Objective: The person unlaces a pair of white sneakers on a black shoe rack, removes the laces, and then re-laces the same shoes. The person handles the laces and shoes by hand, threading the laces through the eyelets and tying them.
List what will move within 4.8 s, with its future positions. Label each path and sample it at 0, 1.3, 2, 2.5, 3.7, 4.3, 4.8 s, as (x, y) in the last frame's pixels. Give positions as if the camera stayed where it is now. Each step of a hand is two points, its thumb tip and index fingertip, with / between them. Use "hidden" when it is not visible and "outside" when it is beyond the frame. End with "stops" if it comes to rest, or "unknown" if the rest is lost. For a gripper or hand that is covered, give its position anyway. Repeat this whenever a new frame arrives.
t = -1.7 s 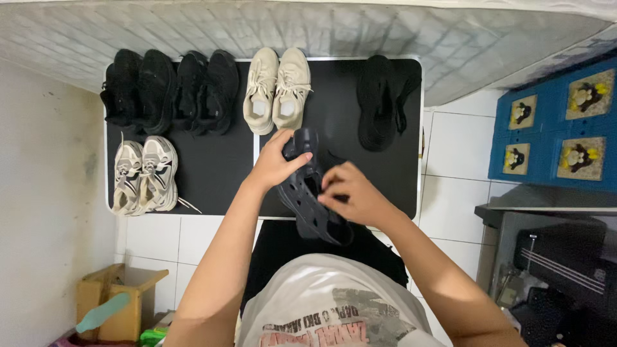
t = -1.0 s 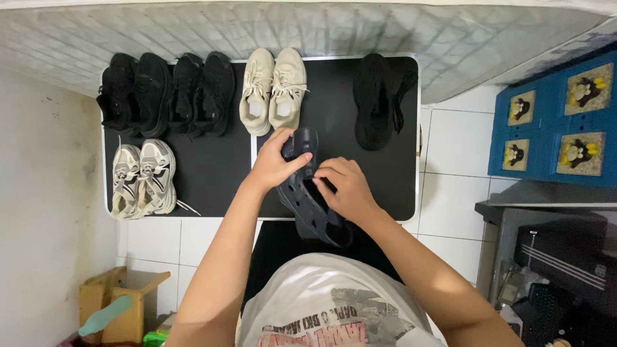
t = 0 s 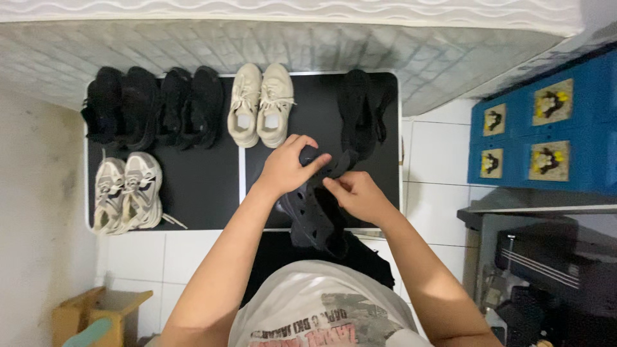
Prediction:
black perforated shoe: (311, 202) (284, 211) (285, 183) (247, 174) (284, 182) stops
black shoelace: (323, 182) (349, 168) (306, 187) (322, 182) (307, 187) (300, 189) (307, 190)
left hand: (326, 160)/(314, 147) (271, 183)/(254, 165) (267, 164)/(248, 154) (231, 163)/(207, 158) (275, 168)/(255, 159) (282, 175)/(263, 168) (278, 171)/(256, 161)
right hand: (324, 184)/(336, 198) (376, 199)/(373, 195) (311, 197)/(309, 192) (359, 200)/(357, 194) (316, 209)/(322, 207) (297, 190)/(307, 193) (306, 197)/(311, 200)

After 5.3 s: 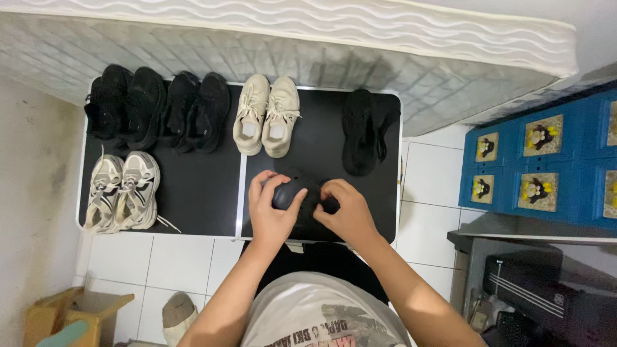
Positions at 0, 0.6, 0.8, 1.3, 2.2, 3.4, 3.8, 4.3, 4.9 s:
black perforated shoe: (303, 198) (302, 203) (305, 203) (298, 191) (267, 190) (323, 161) (308, 168) (302, 163) (327, 127)
black shoelace: (319, 200) (325, 188) (326, 186) (326, 187) (345, 188) stops
left hand: (303, 193)/(286, 180) (301, 192)/(286, 177) (302, 190)/(286, 176) (296, 179)/(277, 169) (232, 172)/(216, 170) (333, 184)/(331, 161) (322, 192)/(334, 168) (315, 189)/(324, 173) (317, 193)/(318, 181)
right hand: (318, 209)/(325, 195) (319, 206)/(319, 199) (320, 203)/(319, 197) (320, 207)/(322, 198) (359, 194)/(355, 183) (348, 200)/(352, 188) (342, 197)/(338, 193) (336, 193)/(334, 178) (333, 154)/(341, 145)

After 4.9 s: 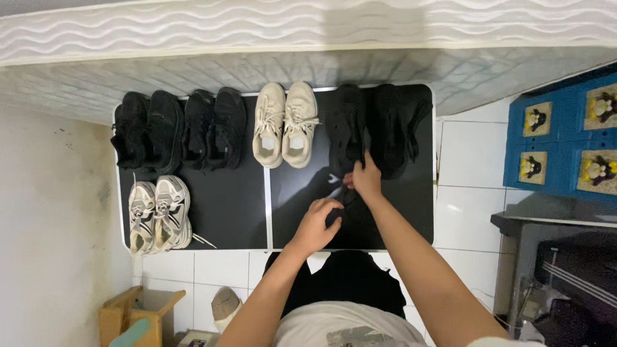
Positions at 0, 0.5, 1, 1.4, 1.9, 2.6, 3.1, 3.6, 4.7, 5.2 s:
black shoelace: (344, 196) (356, 197) (364, 203) (402, 217) (372, 238) (271, 285) (313, 267) (434, 235) (470, 205) (426, 129)
left hand: (340, 220)/(340, 207) (329, 229)/(329, 218) (347, 227)/(341, 187) (363, 212)/(360, 224) (308, 197)/(321, 208) (201, 211)/(204, 232) (254, 220)/(243, 208) (403, 214)/(394, 222) (401, 160)/(383, 154) (412, 202)/(402, 191)
right hand: (356, 162)/(364, 149) (358, 215)/(371, 196) (353, 217)/(355, 218) (391, 220)/(383, 221) (387, 223)/(380, 229) (383, 255)/(389, 269) (409, 250)/(404, 247) (448, 208)/(443, 209) (444, 170)/(437, 183) (409, 147)/(422, 129)

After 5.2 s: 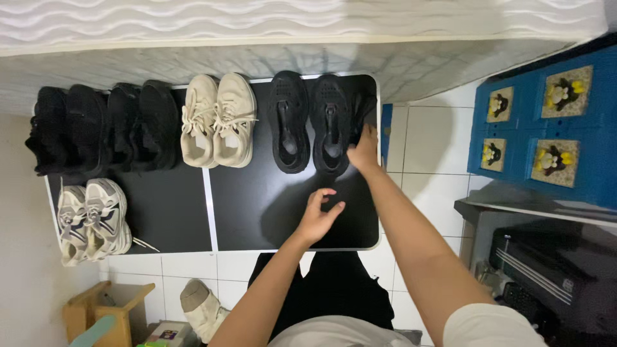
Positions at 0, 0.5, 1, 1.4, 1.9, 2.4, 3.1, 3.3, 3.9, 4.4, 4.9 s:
black shoelace: (361, 123) (346, 124) stops
cream sneaker: (234, 120) (234, 120) (234, 120) (250, 136) (192, 217) (162, 242) (137, 253) (125, 240) (152, 251) (135, 242) (157, 240)
cream shoelace: (234, 120) (234, 120) (234, 120) (254, 131) (199, 213) (167, 240) (160, 271) (174, 250) (145, 270) (172, 256) (152, 267)
left hand: (342, 205)/(334, 193) (283, 218)/(287, 226) (232, 243)/(231, 231) (180, 263)/(184, 253) (190, 240)/(188, 197) (165, 277)/(131, 217) (146, 287)/(97, 238) (136, 266)/(81, 231) (166, 282)/(119, 233) (146, 265)/(107, 232) (174, 275)/(126, 230)
right hand: (352, 141)/(364, 122) (344, 170)/(352, 177) (247, 174)/(259, 170) (262, 159)/(273, 169) (230, 260)/(236, 262) (195, 297)/(200, 298) (211, 277)/(216, 277) (292, 242)/(287, 260) (162, 303)/(159, 280) (277, 233)/(287, 259) (175, 292)/(167, 276)

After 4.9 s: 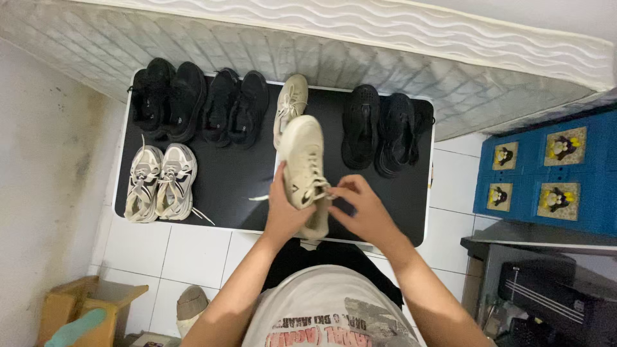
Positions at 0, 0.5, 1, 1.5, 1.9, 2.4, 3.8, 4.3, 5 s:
cream sneaker: (306, 175) (279, 162) (297, 157) (339, 169) (332, 170) (333, 176) stops
cream shoelace: (316, 187) (325, 191) (313, 169) (338, 167) (331, 179) (329, 183) (332, 181) (334, 180) (329, 183)
left hand: (314, 206)/(282, 163) (294, 184)/(257, 157) (313, 188)/(280, 163) (339, 185)/(323, 174) (320, 192)/(318, 186) (297, 189)/(298, 192) (325, 189)/(322, 184) (320, 192)/(320, 186) (321, 204)/(319, 190)
right hand: (332, 209)/(331, 193) (408, 206)/(407, 211) (362, 191)/(366, 162) (342, 177)/(350, 178) (345, 187)/(345, 170) (344, 190)/(347, 180) (333, 187)/(334, 182) (346, 182)/(347, 182) (333, 185)/(333, 184)

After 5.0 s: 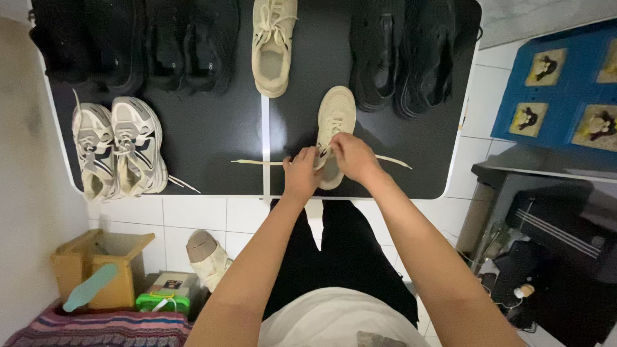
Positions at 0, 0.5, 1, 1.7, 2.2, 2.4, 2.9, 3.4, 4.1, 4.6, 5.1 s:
cream sneaker: (335, 135) (339, 151) (323, 151) (306, 141) (321, 147) (321, 148) (320, 155) (321, 160) (325, 153) stops
cream shoelace: (330, 147) (325, 159) (323, 161) (307, 155) (327, 162) (341, 163) (333, 163) (311, 165) (328, 154) (329, 157) (312, 157)
left hand: (320, 170)/(317, 152) (307, 166)/(313, 156) (295, 165)/(300, 157) (292, 165)/(293, 150) (304, 172)/(307, 151) (292, 169)/(305, 154) (278, 162)/(277, 154) (300, 173)/(291, 175) (286, 164)/(299, 153) (296, 160)/(303, 152) (299, 156)/(303, 150)
right hand: (336, 147)/(335, 144) (329, 164)/(331, 163) (327, 164)/(328, 165) (315, 165)/(314, 163) (342, 165)/(339, 168) (365, 156)/(363, 162) (364, 173)/(365, 181) (327, 160)/(321, 149) (346, 137)/(348, 133) (356, 149)/(358, 134) (312, 153)/(308, 149)

